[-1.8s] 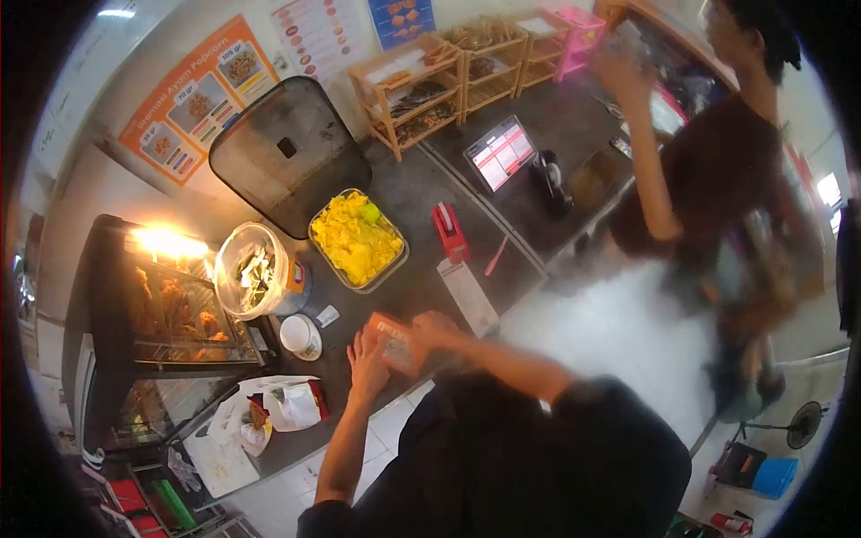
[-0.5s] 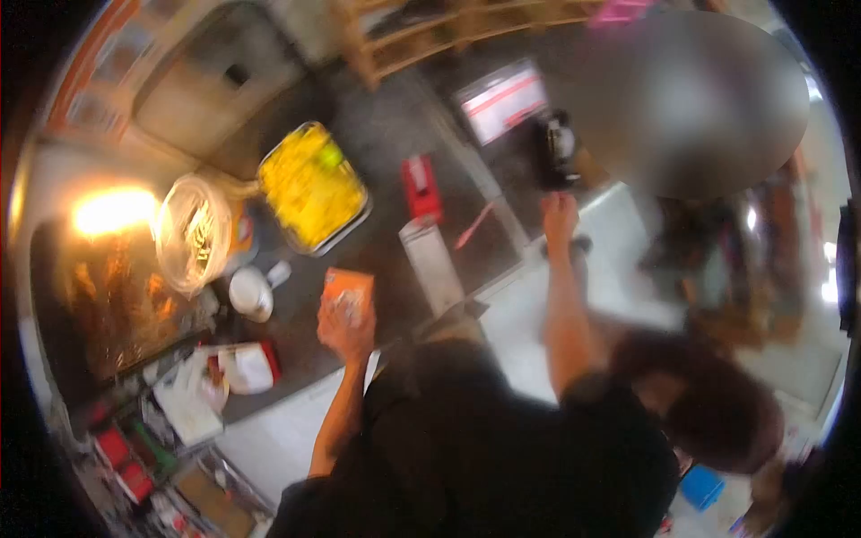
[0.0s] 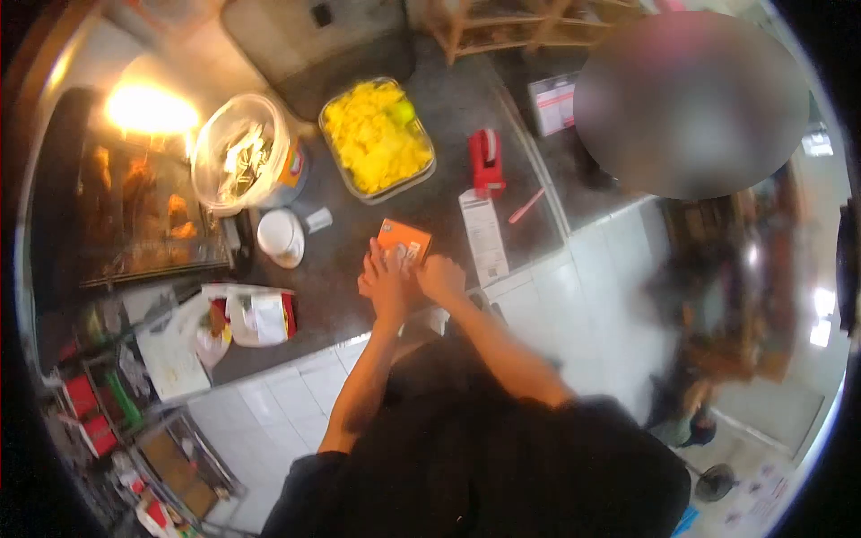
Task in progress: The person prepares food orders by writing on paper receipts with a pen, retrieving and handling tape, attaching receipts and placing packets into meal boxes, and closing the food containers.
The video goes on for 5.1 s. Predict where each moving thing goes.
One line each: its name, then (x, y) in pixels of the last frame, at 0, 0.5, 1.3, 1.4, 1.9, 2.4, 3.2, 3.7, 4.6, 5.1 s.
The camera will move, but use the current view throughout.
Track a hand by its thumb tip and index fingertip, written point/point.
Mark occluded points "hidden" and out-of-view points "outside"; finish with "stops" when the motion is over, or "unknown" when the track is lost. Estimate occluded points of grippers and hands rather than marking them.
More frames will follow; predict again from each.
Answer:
orange meal box: (402, 247) (408, 263) (470, 270) (470, 270) hidden hidden hidden hidden hidden hidden
clear tape roll: hidden hidden hidden hidden hidden (786, 201) (780, 195) (795, 258) (791, 271) (800, 263)
clear tape roll: hidden hidden hidden hidden hidden (786, 201) (773, 190) (786, 259) (777, 197) (770, 190)
left hand: (403, 267)/(392, 250) (405, 279)/(406, 250) (545, 334)/(538, 330) (572, 313)/(565, 309) (683, 199)/(680, 198) (770, 201)/(769, 200) (770, 188)/(767, 185) (785, 263)/(782, 264) (784, 209)/(782, 205) (788, 260)/(785, 261)
right hand: (412, 265)/(427, 272) (475, 288)/(485, 287) (668, 287)/(663, 289) (666, 288)/(661, 291) (656, 355)/(654, 358) (725, 301)/(722, 300) (731, 291)/(726, 294) (785, 264)/(784, 264) (780, 281)/(778, 280) (788, 274)/(784, 272)

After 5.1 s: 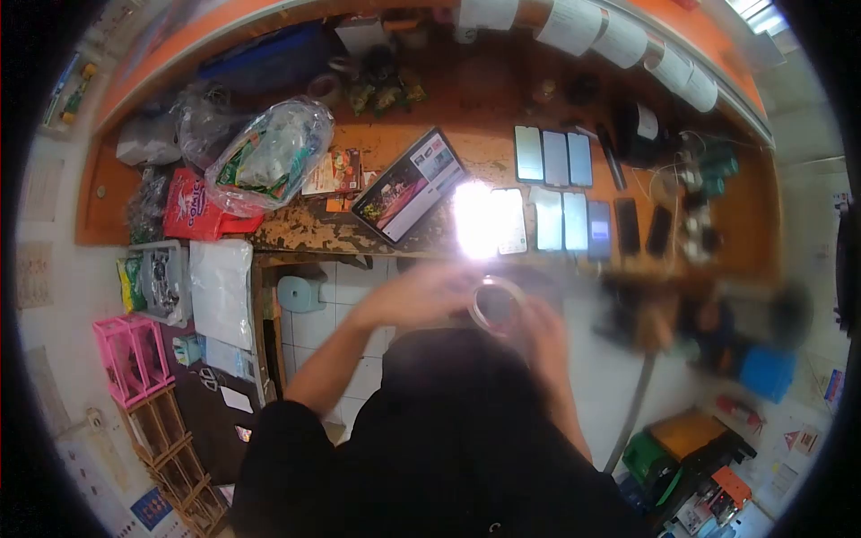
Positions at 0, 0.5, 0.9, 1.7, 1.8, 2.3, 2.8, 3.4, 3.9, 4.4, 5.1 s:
clear tape roll: (498, 305) (513, 327) (526, 372) (534, 378) (536, 386) (542, 390) (549, 393) (541, 390) (544, 383) (544, 402) (541, 415)
left hand: (471, 296)/(478, 279) (472, 314)/(474, 301) (483, 319)/(486, 299) (494, 344)/(496, 311) (492, 344)/(495, 312) (508, 346)/(514, 325) (509, 346)/(512, 335) (500, 333)/(504, 313) (489, 334)/(487, 314) (497, 344)/(500, 313) (504, 366)/(505, 357)
right hand: (522, 314)/(512, 305) (523, 320)/(516, 309) (536, 342)/(525, 325) (540, 349)/(528, 335) (544, 348)/(529, 335) (543, 343)/(535, 327) (547, 343)/(541, 327) (546, 343)/(531, 330) (539, 352)/(538, 329) (525, 364)/(520, 347) (528, 369)/(521, 359)

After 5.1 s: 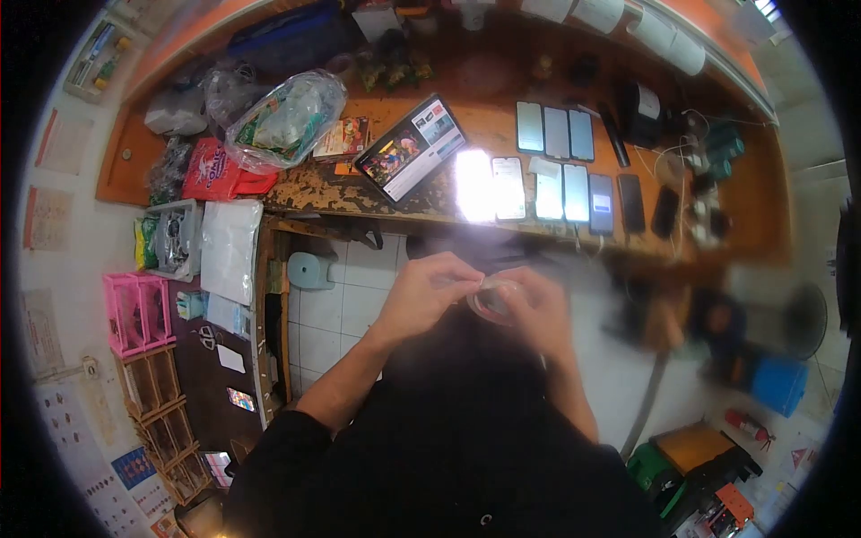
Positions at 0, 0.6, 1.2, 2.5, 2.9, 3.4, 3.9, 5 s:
clear tape roll: (495, 300) (483, 292) (496, 294) (501, 302) (502, 306) (498, 313) (484, 323) (398, 462)
left hand: (477, 288)/(479, 281) (480, 294)/(485, 283) (467, 278)/(468, 274) (471, 288)/(471, 284) (475, 295)/(471, 288) (473, 307)/(465, 295) (454, 310)/(455, 310) (376, 441)/(374, 437)
right hand: (501, 289)/(495, 281) (503, 268)/(504, 252) (511, 274)/(510, 270) (513, 279)/(513, 277) (514, 285)/(513, 281) (512, 292)/(508, 296) (496, 299)/(495, 304) (392, 460)/(401, 451)

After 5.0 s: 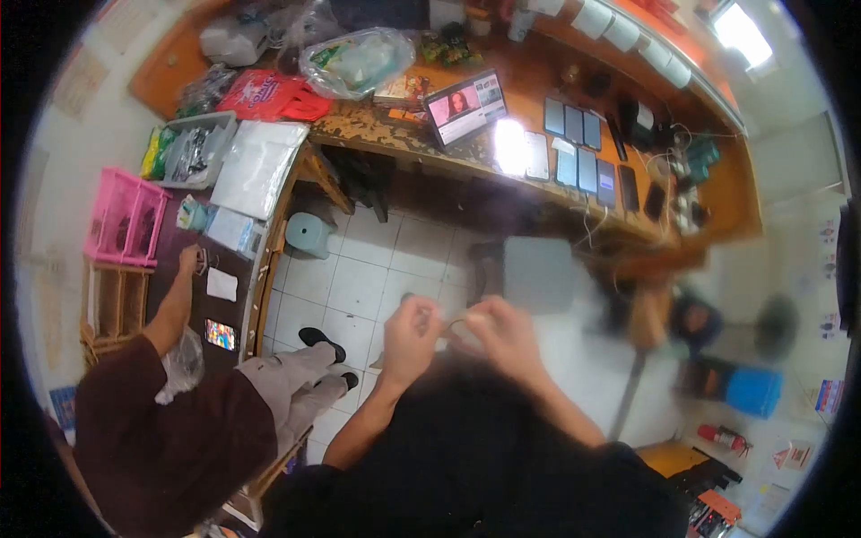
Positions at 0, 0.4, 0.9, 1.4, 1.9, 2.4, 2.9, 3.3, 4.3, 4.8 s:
clear tape roll: (468, 336) (437, 465) outside outside outside (213, 537) (189, 515) (186, 524) (190, 521) (203, 469)
red tape dispenser hub: hidden hidden (196, 487) (196, 487) (195, 485) (197, 493) (198, 502) (196, 510) (199, 502) (217, 468)
empty tape core ring: hidden hidden hidden (188, 517) (180, 511) (186, 520) (191, 528) (191, 536) (197, 520) (210, 481)
left hand: (440, 314)/(436, 311) (395, 429)/(392, 426) (325, 528)/(326, 521) outside outside outside/(203, 535) (193, 519)/(198, 517) (186, 525)/(191, 520) (193, 521)/(192, 518) (209, 472)/(203, 466)
right hand: (471, 319)/(475, 317) (418, 454)/(423, 454) outside (264, 536)/outside (191, 504)/(192, 497) (175, 503)/(176, 499) (194, 519)/(197, 515) (190, 532)/(194, 524) (197, 521)/(198, 515) (202, 501)/(203, 494)

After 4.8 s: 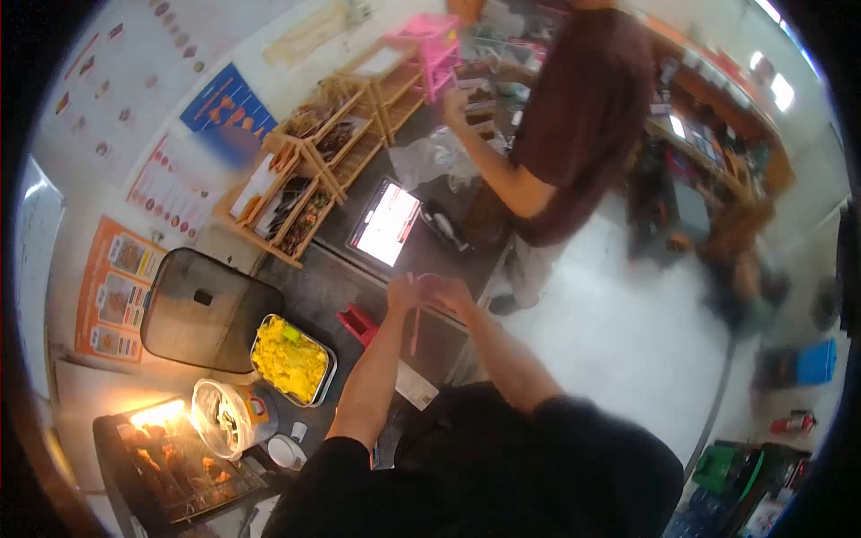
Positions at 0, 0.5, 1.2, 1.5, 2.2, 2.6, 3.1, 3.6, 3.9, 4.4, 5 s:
clear tape roll: (408, 282) (386, 286) (446, 312) (588, 321) (701, 220) (739, 184) (729, 139) (731, 132) (738, 130) stops
red tape dispenser hub: (429, 288) (442, 283) (442, 333) hidden hidden hidden (715, 154) (718, 146) (728, 144) stops
empty tape core ring: (429, 288) (443, 279) (425, 255) stops
left hand: (422, 284)/(410, 279) (394, 283)/(385, 286) (440, 325)/(455, 317) (582, 304)/(594, 302) (697, 215)/(700, 218) (738, 187)/(739, 190) (723, 135)/(727, 139) (727, 125)/(725, 128) (736, 125)/(735, 127) (735, 123)/(730, 122) (735, 131)/(728, 129)
right hand: (423, 293)/(424, 289) (440, 273)/(440, 268) (454, 341)/(448, 313) (595, 326)/(595, 302) (703, 221)/(702, 211) (743, 187)/(743, 179) (733, 141)/(730, 134) (733, 133)/(726, 125) (738, 132)/(735, 125) stops

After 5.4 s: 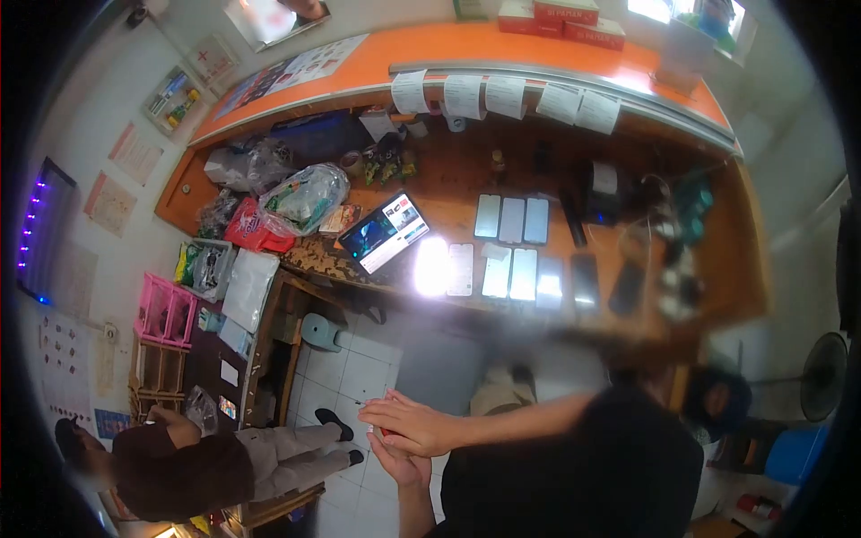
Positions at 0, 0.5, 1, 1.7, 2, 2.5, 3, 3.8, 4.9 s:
clear tape roll: (383, 430) (381, 378) (394, 293) (365, 379) (358, 491) outside outside outside (205, 527)
red tape dispenser hub: (386, 432) (391, 362) (398, 299) (361, 476) (353, 528) outside outside outside (205, 527)
left hand: (369, 436)/(378, 405) (357, 374)/(377, 348) (391, 285)/(390, 285) (376, 367)/(368, 361) (356, 489)/(367, 480) outside outside (207, 536)/(209, 531) (202, 526)/(204, 522)
right hand: (388, 439)/(363, 416) (387, 389)/(370, 369) (387, 278)/(381, 276) (357, 361)/(350, 364) (352, 480)/(350, 480) outside outside outside/(217, 534) (202, 520)/(205, 518)

